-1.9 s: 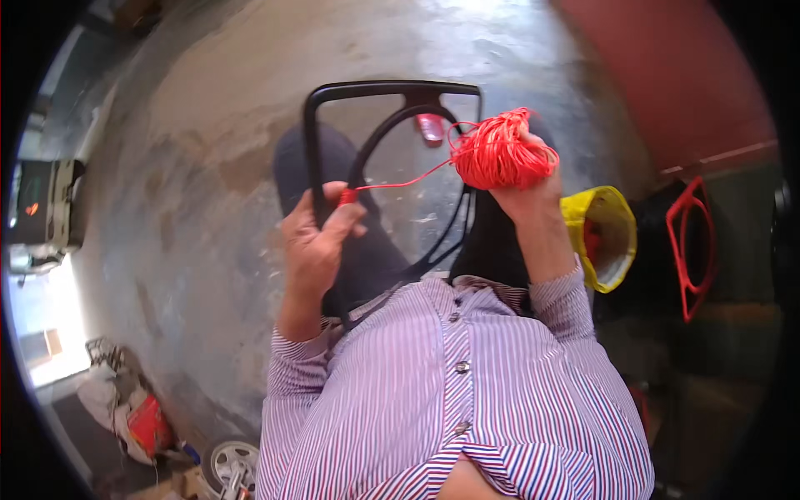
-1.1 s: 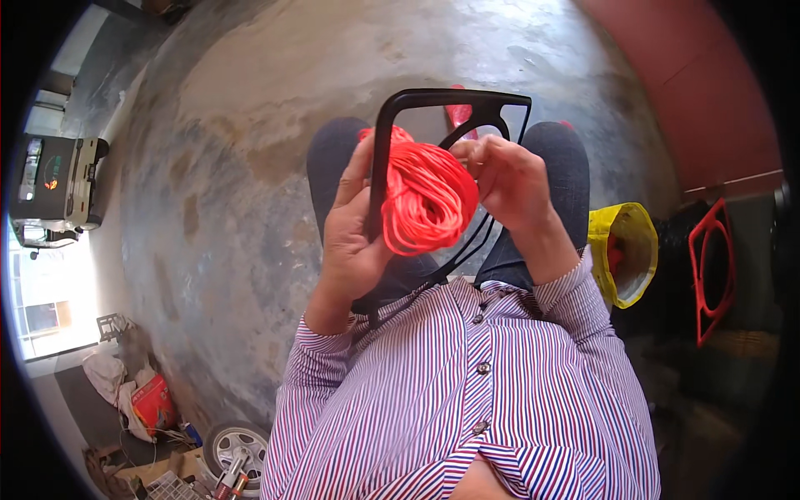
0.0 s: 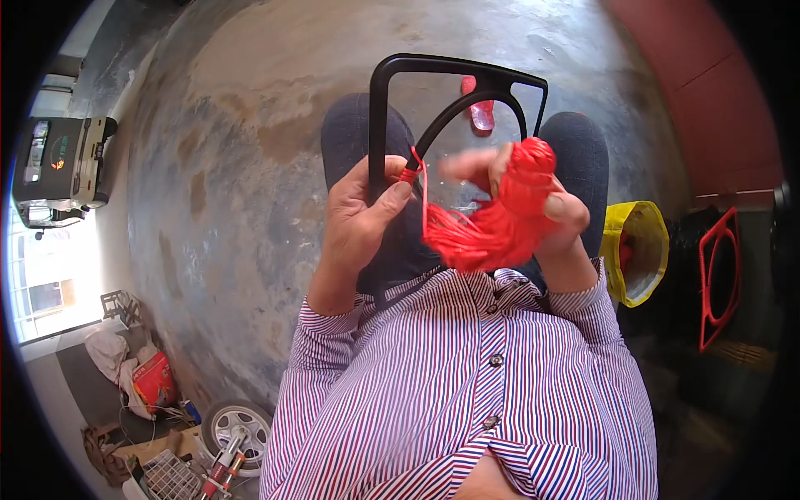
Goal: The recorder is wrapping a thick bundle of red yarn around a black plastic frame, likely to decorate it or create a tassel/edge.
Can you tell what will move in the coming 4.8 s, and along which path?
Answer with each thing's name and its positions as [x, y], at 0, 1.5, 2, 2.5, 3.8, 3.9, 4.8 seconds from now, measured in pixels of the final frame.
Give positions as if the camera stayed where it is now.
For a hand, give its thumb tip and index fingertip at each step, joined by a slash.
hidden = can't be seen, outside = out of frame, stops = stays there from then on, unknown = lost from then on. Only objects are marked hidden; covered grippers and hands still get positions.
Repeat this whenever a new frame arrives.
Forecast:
black plastic frame with inner ring: [452, 162] [441, 166] [460, 165] [472, 171] [455, 168] [452, 167] [412, 166]
bundle of red yarn: [502, 215] [551, 174] [453, 165] [464, 161] [478, 218] [479, 211] [594, 149]
left hand: [407, 183]/[411, 171] [393, 180]/[394, 160] [418, 189]/[427, 145] [442, 218]/[459, 159] [411, 192]/[413, 171] [410, 186]/[410, 164] [344, 181]/[349, 168]
right hand: [551, 194]/[484, 159] [578, 130]/[556, 129] [456, 119]/[451, 94] [482, 126]/[450, 123] [459, 216]/[445, 191] [460, 217]/[448, 189] [623, 119]/[608, 118]

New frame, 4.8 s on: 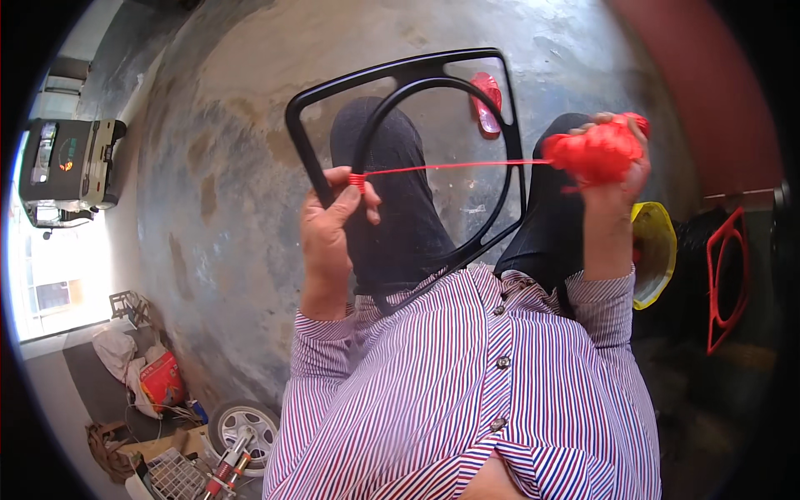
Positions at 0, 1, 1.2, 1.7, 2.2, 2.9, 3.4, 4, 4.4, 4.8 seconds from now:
black plastic frame with inner ring: [419, 169] [471, 173] [485, 178] [461, 173] [449, 170] [452, 169] [448, 166] [468, 168] [473, 170] [487, 176]
bundle of red yarn: [598, 150] [453, 176] [474, 177] [535, 203] [572, 252] [585, 222] [569, 203] [464, 152] [449, 168] [465, 187]
left hand: [352, 184]/[357, 171] [445, 216]/[446, 154] [456, 228]/[460, 177] [417, 200]/[420, 182] [406, 191]/[407, 160] [405, 183]/[402, 162] [400, 174]/[399, 156] [439, 190]/[448, 150] [435, 217]/[440, 175] [445, 231]/[444, 166]
right hand: [626, 119]/[611, 119] [486, 139]/[459, 143] [452, 161]/[432, 142] [543, 183]/[503, 159] [604, 253]/[552, 238] [624, 192]/[569, 190] [579, 153]/[552, 173] [464, 124]/[464, 106] [520, 137]/[480, 134] [504, 110]/[452, 124]

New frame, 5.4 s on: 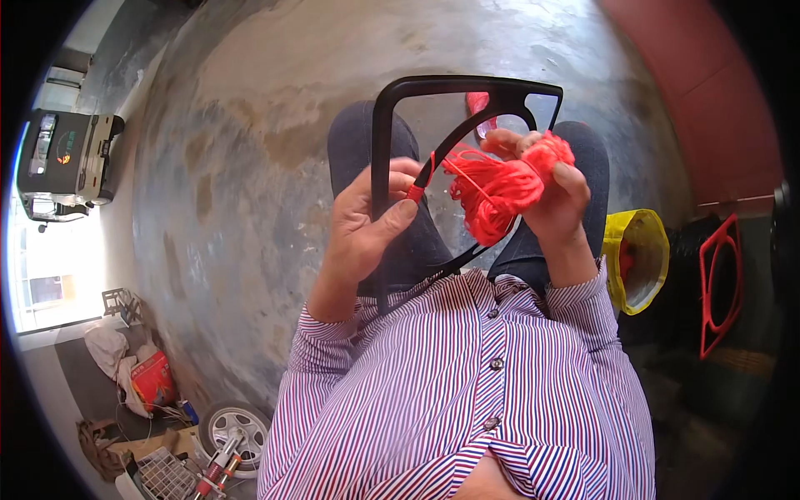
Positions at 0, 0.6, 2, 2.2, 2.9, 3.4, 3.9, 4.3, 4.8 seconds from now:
black plastic frame with inner ring: [460, 175] [462, 175] [451, 172] [461, 176] [483, 187] [470, 186] [454, 173] [449, 172] [446, 175]
bundle of red yarn: [506, 185] [505, 200] [496, 188] [454, 191] [467, 188] [453, 165] [519, 205] [523, 199] [504, 178]
left hand: [419, 205]/[421, 189] [422, 205]/[421, 166] [408, 197]/[410, 175] [421, 198]/[425, 168] [445, 236]/[462, 172] [440, 229]/[439, 197] [411, 200]/[409, 168] [406, 193]/[405, 166] [405, 192]/[408, 169]
right hand: [554, 165]/[520, 144] [560, 141]/[501, 156] [531, 165]/[493, 134] [461, 182]/[455, 135] [483, 119]/[443, 127] [499, 139]/[473, 140] [573, 167]/[514, 163] [560, 148]/[512, 159] [539, 155]/[514, 139]

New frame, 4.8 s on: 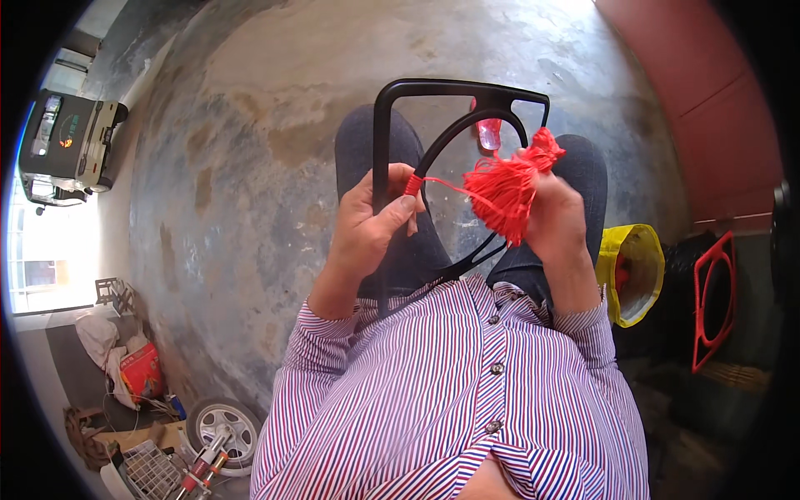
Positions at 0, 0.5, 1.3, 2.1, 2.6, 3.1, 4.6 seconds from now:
black plastic frame with inner ring: [455, 181] [474, 186] [489, 194] [462, 180] [458, 182] [481, 186] [461, 180]
bundle of red yarn: [510, 187] [474, 173] [487, 167] [519, 227] [533, 185] [495, 185] [513, 221]
left hand: [414, 196]/[418, 173] [442, 208]/[460, 160] [456, 241]/[463, 192] [421, 205]/[422, 170] [414, 200]/[419, 173] [447, 214]/[455, 183] [420, 207]/[423, 172]
right hand: [545, 167]/[521, 150] [482, 144]/[478, 120] [510, 134]/[469, 130] [550, 233]/[504, 199] [564, 153]/[533, 148] [490, 166]/[482, 129] [571, 207]/[523, 178]

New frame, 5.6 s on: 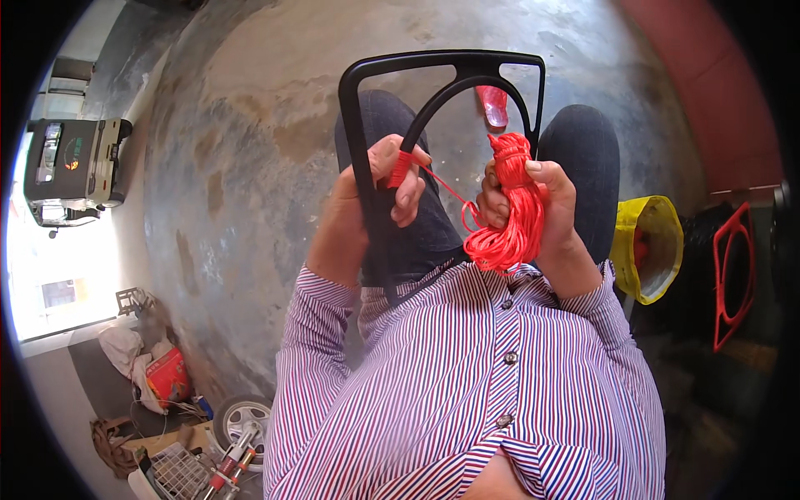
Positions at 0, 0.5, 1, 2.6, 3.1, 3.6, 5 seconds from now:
black plastic frame with inner ring: [444, 160] [444, 160] [474, 167] [468, 169] [466, 175] [470, 173] [478, 163]
bundle of red yarn: [511, 206] [530, 180] [469, 170] [455, 173] [460, 174] stops
left hand: [379, 140]/[425, 154] [388, 148]/[416, 149] [400, 146]/[452, 149] [399, 156]/[441, 148] [405, 158]/[440, 154] [412, 166]/[447, 169] [415, 164]/[453, 157]
right hand: [535, 165]/[495, 178] [562, 143]/[528, 137] [461, 156]/[470, 111] unknown

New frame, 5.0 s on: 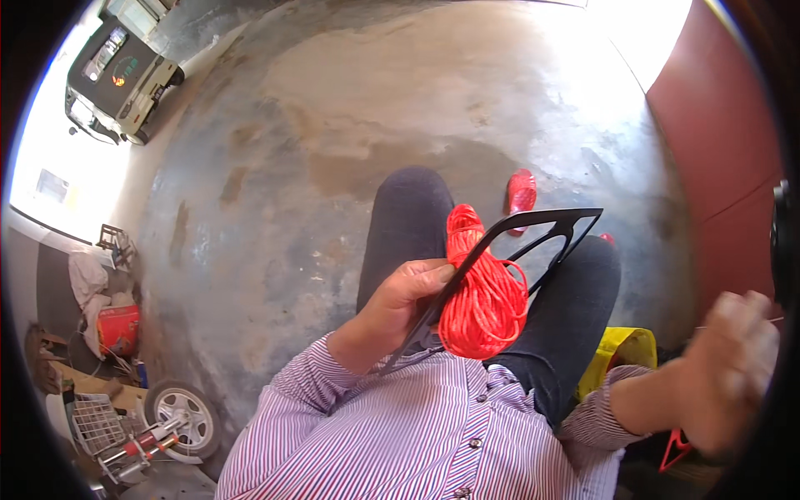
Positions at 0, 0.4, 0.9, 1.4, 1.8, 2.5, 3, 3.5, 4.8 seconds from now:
black plastic frame with inner ring: [498, 281] [499, 296] [489, 288] [475, 268] [473, 264] [460, 258] [447, 254] [477, 271] [454, 256]
bundle of red yarn: [480, 291] [474, 309] [491, 263] [507, 269] [499, 266] [517, 251] [515, 261] [459, 267] [589, 326]
left hand: [446, 266]/[477, 268] [437, 283]/[472, 275] [404, 252]/[468, 292] [433, 265]/[449, 267] [441, 264]/[458, 246] [404, 250]/[423, 242] [378, 239]/[407, 244] [417, 246]/[457, 272] [404, 250]/[426, 261]
right hand: [723, 422]/[743, 387] [514, 266]/[472, 259] [509, 214]/[472, 214] [573, 265]/[540, 241] [551, 237]/[519, 229] [579, 239]/[555, 229] [542, 271]/[524, 224] [469, 266]/[478, 244] [636, 284]/[610, 277]

